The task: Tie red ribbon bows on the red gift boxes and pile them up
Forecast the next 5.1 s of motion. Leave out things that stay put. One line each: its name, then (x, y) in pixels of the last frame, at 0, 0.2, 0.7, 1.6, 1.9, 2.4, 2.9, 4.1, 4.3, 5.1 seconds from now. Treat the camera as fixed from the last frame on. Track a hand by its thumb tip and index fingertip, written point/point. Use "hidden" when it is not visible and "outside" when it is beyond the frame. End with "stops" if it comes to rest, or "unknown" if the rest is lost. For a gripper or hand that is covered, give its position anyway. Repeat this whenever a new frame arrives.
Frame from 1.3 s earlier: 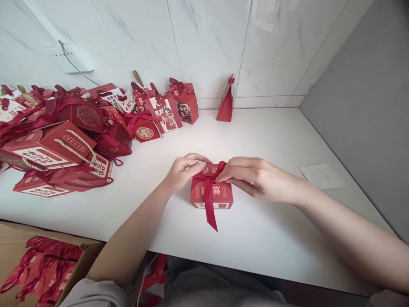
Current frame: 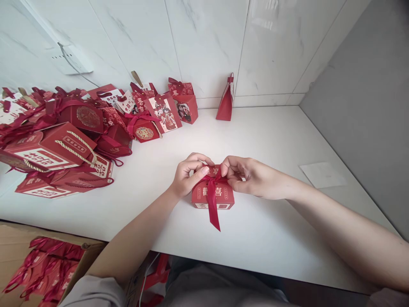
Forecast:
red gift box with ribbon bow: (213, 188) (212, 188) (214, 187) (212, 185) (213, 178) (216, 180) (219, 183) (213, 184) stops
left hand: (208, 169)/(206, 181) (207, 168)/(207, 180) (206, 167)/(209, 179) (207, 165)/(202, 181) (205, 163)/(195, 177) (208, 168)/(201, 178) (207, 169)/(203, 183) (212, 169)/(207, 178) (219, 186)/(218, 175) (216, 192)/(211, 175)
right hand: (230, 185)/(226, 178) (224, 181)/(233, 179) (224, 184)/(238, 195) (226, 187)/(244, 194) (230, 178)/(245, 187) (229, 180)/(247, 185) (226, 166)/(228, 173) (224, 172)/(230, 187) (224, 162)/(220, 179) (225, 168)/(221, 180)

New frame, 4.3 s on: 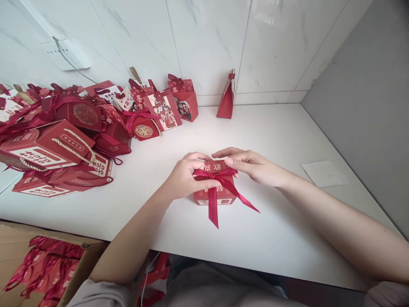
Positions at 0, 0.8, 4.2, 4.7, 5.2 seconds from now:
right hand: (225, 161)/(221, 178) (226, 167)/(223, 179) (231, 146)/(222, 160) (231, 145)/(221, 161) (236, 145)/(221, 159)

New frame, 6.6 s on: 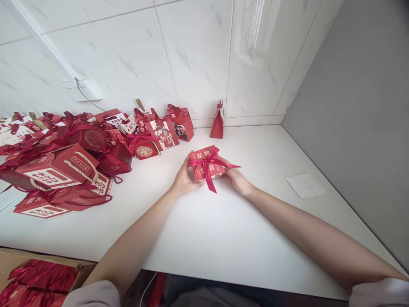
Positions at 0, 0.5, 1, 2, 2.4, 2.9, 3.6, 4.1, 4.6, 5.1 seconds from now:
left hand: (206, 182)/(194, 154) (196, 170)/(199, 165) (189, 165)/(199, 165) (192, 164)/(200, 164) (192, 162)/(201, 166) (201, 170)/(202, 158) (198, 167)/(204, 160) (198, 166)/(204, 160) (198, 166)/(204, 160) (190, 161)/(209, 165)
right hand: (222, 167)/(215, 154) (214, 174)/(212, 154) (216, 178)/(213, 156) (217, 179)/(218, 156) (222, 174)/(225, 152) (223, 175)/(223, 156) (225, 168)/(218, 160) (225, 169)/(218, 160) (225, 168)/(218, 161) (225, 171)/(219, 157)

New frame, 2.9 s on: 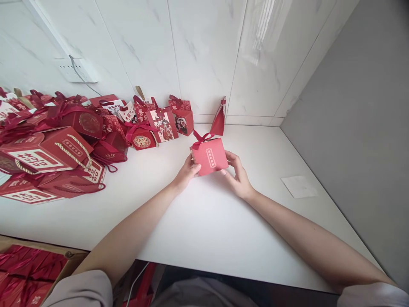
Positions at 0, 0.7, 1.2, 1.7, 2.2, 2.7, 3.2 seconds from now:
left hand: (200, 163)/(201, 151) (197, 160)/(203, 154) (197, 159)/(203, 154) (197, 159)/(203, 154) (189, 153)/(207, 160) (192, 158)/(204, 156) (195, 159)/(206, 156)
right hand: (222, 169)/(223, 151) (224, 163)/(217, 155) (224, 164)/(217, 155) (224, 163)/(217, 156) (225, 166)/(219, 152) (221, 175)/(210, 167) (220, 178)/(207, 172)

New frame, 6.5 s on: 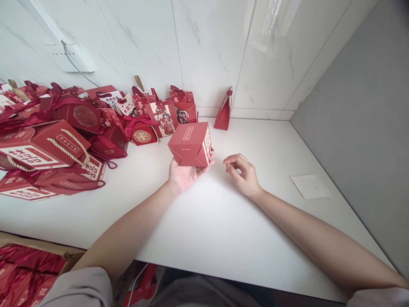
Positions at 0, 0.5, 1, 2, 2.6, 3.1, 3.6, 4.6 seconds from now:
red gift box with ribbon bow: (190, 145) (211, 155) (214, 167) (201, 168) (200, 169) (203, 169) (206, 172) (205, 171)
left hand: (186, 149)/(206, 149) (197, 158)/(207, 156) (198, 160)/(207, 163) (198, 159)/(201, 156) (188, 149)/(193, 161) (203, 177)/(205, 147) (207, 187)/(207, 144) (202, 185)/(194, 139)
right hand: (229, 165)/(224, 164) (228, 165)/(216, 156) (219, 180)/(213, 168) (232, 163)/(224, 164) (231, 163)/(224, 165) (231, 159)/(224, 168) (227, 166)/(222, 178) (223, 193)/(221, 192)

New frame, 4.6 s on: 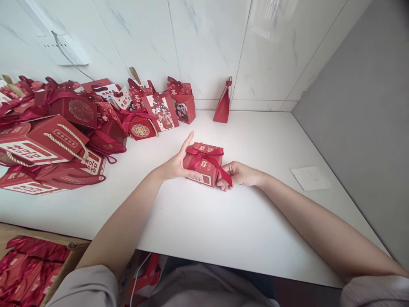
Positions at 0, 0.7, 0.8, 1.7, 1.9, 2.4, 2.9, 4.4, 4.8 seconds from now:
red gift box with ribbon bow: (203, 165) (201, 156) (202, 157) (211, 158) stops
left hand: (200, 178)/(192, 133) (198, 168)/(192, 137) (197, 169)/(193, 137) (201, 161)/(201, 157) (200, 160)/(199, 161) (203, 160)/(195, 163) (199, 158)/(195, 161) (203, 160)/(205, 161) (205, 159)/(206, 160)
right hand: (221, 186)/(219, 185) (219, 167)/(220, 166) (222, 159)/(222, 161) (221, 166)/(220, 142) stops

